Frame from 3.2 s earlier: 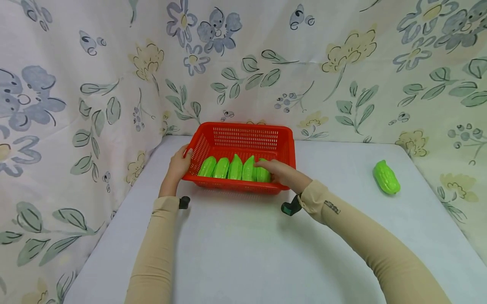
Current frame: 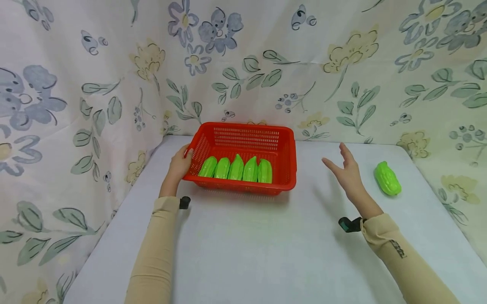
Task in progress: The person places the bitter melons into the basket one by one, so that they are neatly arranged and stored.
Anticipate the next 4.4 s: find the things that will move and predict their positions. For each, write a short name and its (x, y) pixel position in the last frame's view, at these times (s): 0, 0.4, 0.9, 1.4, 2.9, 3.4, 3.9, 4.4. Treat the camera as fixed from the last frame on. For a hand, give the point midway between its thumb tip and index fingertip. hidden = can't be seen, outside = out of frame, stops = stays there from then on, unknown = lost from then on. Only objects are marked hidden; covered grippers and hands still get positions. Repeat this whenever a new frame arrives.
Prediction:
green bitter melon: (387, 179) (387, 179) (387, 179) (387, 179) (384, 178) (381, 177) (371, 169) (355, 159)
right hand: (335, 150) (362, 153) (389, 158) (404, 166) (392, 175) (389, 172) (378, 165) (361, 155)

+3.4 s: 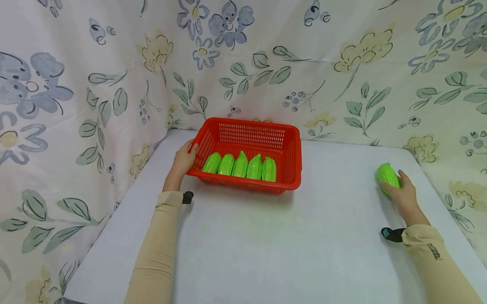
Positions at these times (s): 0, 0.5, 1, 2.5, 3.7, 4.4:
green bitter melon: (389, 180) (379, 172) (363, 161) (319, 141) (293, 138) (286, 146)
right hand: (396, 176) (386, 168) (369, 157) (322, 137) (294, 134) (288, 140)

